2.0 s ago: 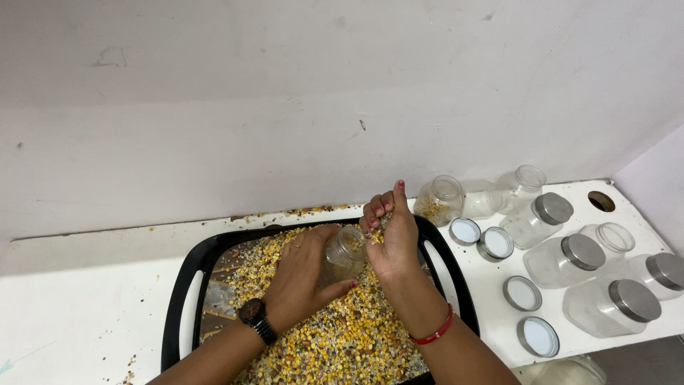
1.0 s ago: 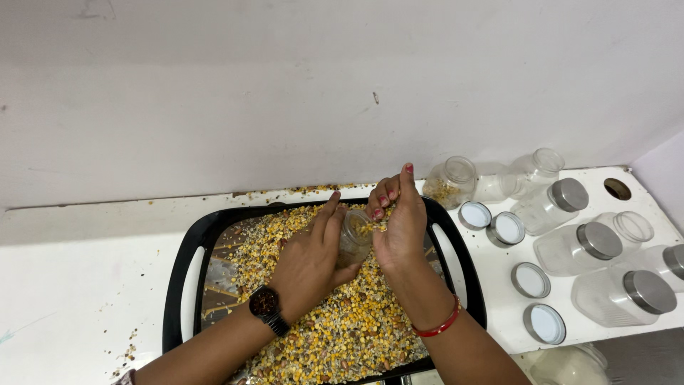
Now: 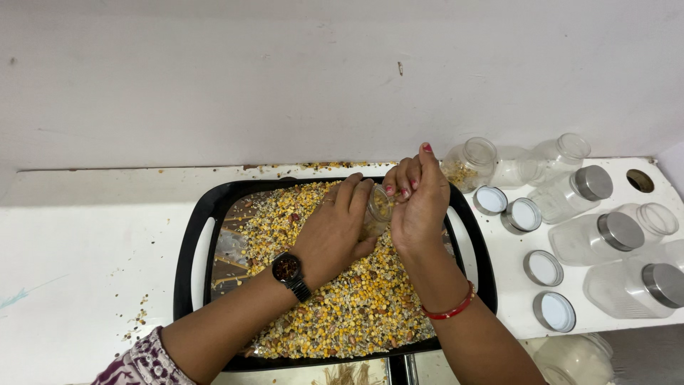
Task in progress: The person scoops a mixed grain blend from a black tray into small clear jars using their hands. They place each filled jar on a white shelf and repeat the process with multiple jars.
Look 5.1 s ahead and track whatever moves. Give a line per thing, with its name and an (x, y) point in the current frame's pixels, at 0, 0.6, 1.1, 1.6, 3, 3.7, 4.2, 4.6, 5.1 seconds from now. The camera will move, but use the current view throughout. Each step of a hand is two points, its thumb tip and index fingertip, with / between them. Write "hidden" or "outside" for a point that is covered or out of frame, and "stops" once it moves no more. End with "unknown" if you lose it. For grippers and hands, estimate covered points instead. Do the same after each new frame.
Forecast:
small clear jar: (376, 212) (374, 210) (349, 192) (352, 186) (374, 212) stops
left hand: (372, 242)/(365, 181) (374, 238)/(362, 179) (357, 219)/(332, 158) (358, 214)/(334, 155) (373, 244)/(359, 184) stops
right hand: (429, 144)/(422, 183) (438, 140)/(426, 179) (378, 193)/(380, 190) (362, 219)/(367, 222) (436, 141)/(422, 171) stops

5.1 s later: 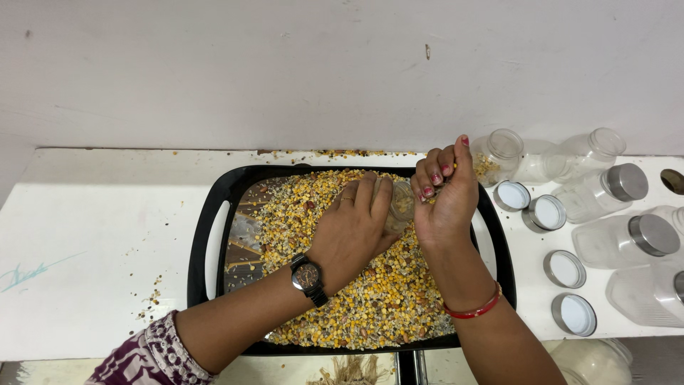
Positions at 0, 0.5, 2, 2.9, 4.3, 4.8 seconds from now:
small clear jar: (399, 206) (398, 210) (383, 189) (532, 205) (547, 201) (540, 197)
white-lined metal lid: (547, 212) (547, 212) (547, 212) hidden (617, 220) (625, 244)
white-lined metal lid: (539, 218) (539, 218) (539, 218) hidden (651, 184) (658, 213)
left hand: (395, 237)/(384, 179) (398, 237)/(386, 179) (409, 226)/(368, 148) (559, 240)/(528, 164) (546, 232)/(541, 175) (532, 230)/(553, 163)
right hand: (467, 137)/(451, 173) (466, 138)/(449, 174) (445, 171)/(443, 164) (535, 222)/(530, 214) (639, 215)/(650, 204) (645, 251)/(657, 241)

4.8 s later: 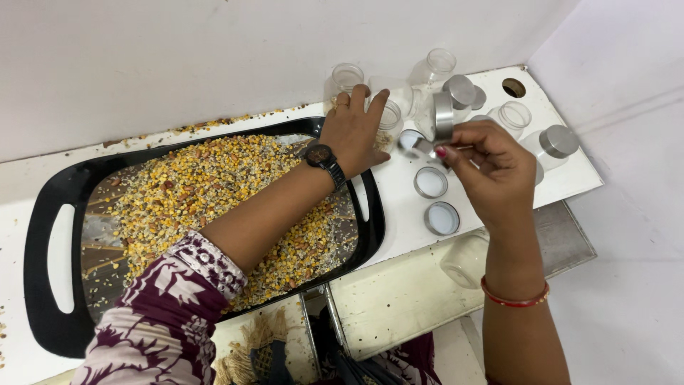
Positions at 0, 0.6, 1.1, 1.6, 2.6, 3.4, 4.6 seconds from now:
small clear jar: (466, 262) (466, 262) (467, 260) (503, 280) (200, 191) (229, 198) (245, 195)
white-lined metal lid: (429, 150) (364, 293) (358, 307) stops
white-lined metal lid: (442, 114) (400, 285) (389, 289) stops
left hand: (384, 159)/(384, 90) (367, 170)/(369, 102) (294, 182)/(274, 107) (290, 314)/(264, 247) (225, 217)/(164, 149) (242, 228)/(207, 156) (249, 222)/(222, 162)
right hand: (444, 152)/(449, 141) (388, 315)/(373, 308) (459, 242)/(493, 235) (491, 287)/(522, 241) (267, 188)/(270, 164) (309, 112)/(302, 149) (315, 114)/(296, 148)

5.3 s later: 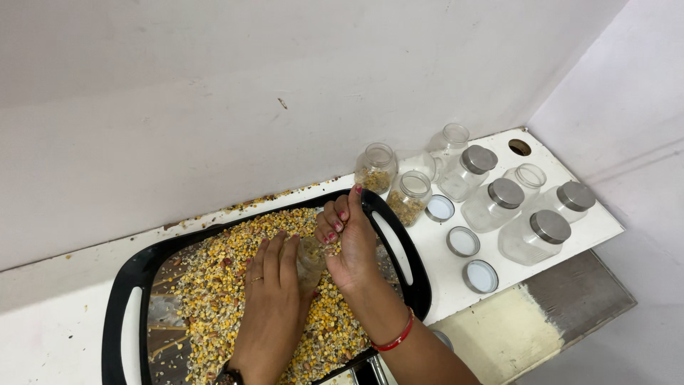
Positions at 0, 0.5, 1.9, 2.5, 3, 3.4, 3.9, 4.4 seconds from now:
small clear jar: (309, 263) (309, 265) (306, 263) (304, 265) (249, 255) (255, 253) (274, 258) (299, 261)
left hand: (313, 289)/(291, 237) (313, 291)/(291, 240) (309, 288)/(289, 238) (309, 289)/(284, 239) (285, 262)/(213, 227) (287, 264)/(218, 225) (294, 277)/(248, 229) (303, 297)/(282, 240)
right hand: (360, 188)/(346, 221) (358, 189)/(345, 223) (340, 191)/(340, 231) (330, 195)/(324, 233) (312, 239)/(310, 218) (294, 257)/(297, 254) (323, 205)/(326, 237) (343, 179)/(339, 216)

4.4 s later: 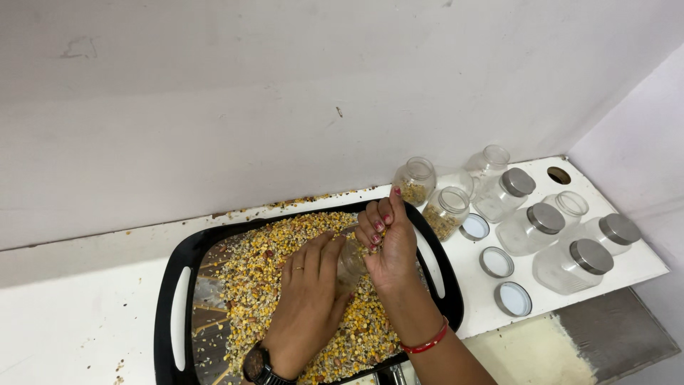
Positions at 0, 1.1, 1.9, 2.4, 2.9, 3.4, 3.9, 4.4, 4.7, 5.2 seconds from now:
small clear jar: (351, 259) (353, 262) (352, 267) (349, 271) (306, 251) (348, 273) (383, 276) (476, 275) (482, 255) (473, 255)
white-lined metal lid: (496, 262) (496, 262) (496, 262) (496, 262) (496, 262) (496, 262) (496, 262) (496, 262) (508, 262) (521, 340)
white-lined metal lid: (513, 298) (513, 298) (513, 298) (513, 298) (513, 298) (513, 298) (513, 298) (513, 298) (513, 295) (531, 376)
black tray of mixed grains: (308, 302) (308, 302) (308, 302) (308, 302) (308, 302) (333, 284) (302, 281) (314, 282) stops
left hand: (350, 294)/(338, 237) (352, 297)/(338, 240) (358, 294)/(344, 237) (368, 292)/(346, 236) (348, 264)/(298, 221) (388, 295)/(342, 237) (429, 298)/(386, 242) (518, 301)/(477, 238) (503, 279)/(484, 227) (523, 290)/(508, 232)
right hand: (398, 187)/(391, 221) (398, 193)/(393, 230) (396, 194)/(389, 232) (389, 196)/(373, 225) (373, 224)/(366, 225) (478, 272)/(490, 240) (444, 281)/(460, 245) (547, 295)/(529, 265) (525, 285)/(521, 276) (537, 362)/(533, 353)

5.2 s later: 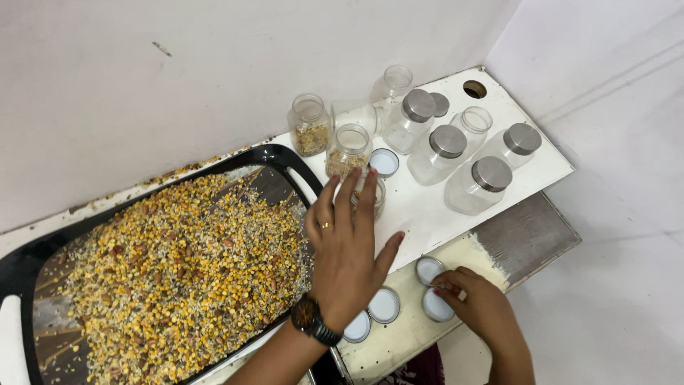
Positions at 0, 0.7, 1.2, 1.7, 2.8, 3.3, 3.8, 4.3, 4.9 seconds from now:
ribbed clear jar: (474, 187) (474, 187) (474, 187) (474, 187) (384, 345) (217, 271) (177, 255) (196, 246) (207, 240)
silver metal lid: (492, 173) (492, 173) (492, 173) (492, 173) (422, 323) (424, 208) (417, 210) stops
white-lined metal lid: (383, 163) (400, 179) (403, 287) (383, 276) (383, 276) (383, 276) hidden hidden hidden
white-lined metal lid: (437, 304) (423, 304) stops
left hand: (395, 237)/(368, 177) (397, 362)/(405, 310) (386, 351)/(377, 291) (382, 357)/(373, 294) (373, 380)/(406, 312) (238, 301)/(197, 229) (184, 283)/(127, 219) (189, 277)/(133, 223) (189, 283)/(146, 218)
right hand: (436, 294)/(434, 285) (401, 196)/(404, 190) (411, 303)/(412, 295) (445, 251)/(444, 238) (414, 356)/(394, 312) (406, 210)/(421, 189) (259, 235)/(271, 193) (224, 226)/(231, 227) (219, 174)/(224, 210)

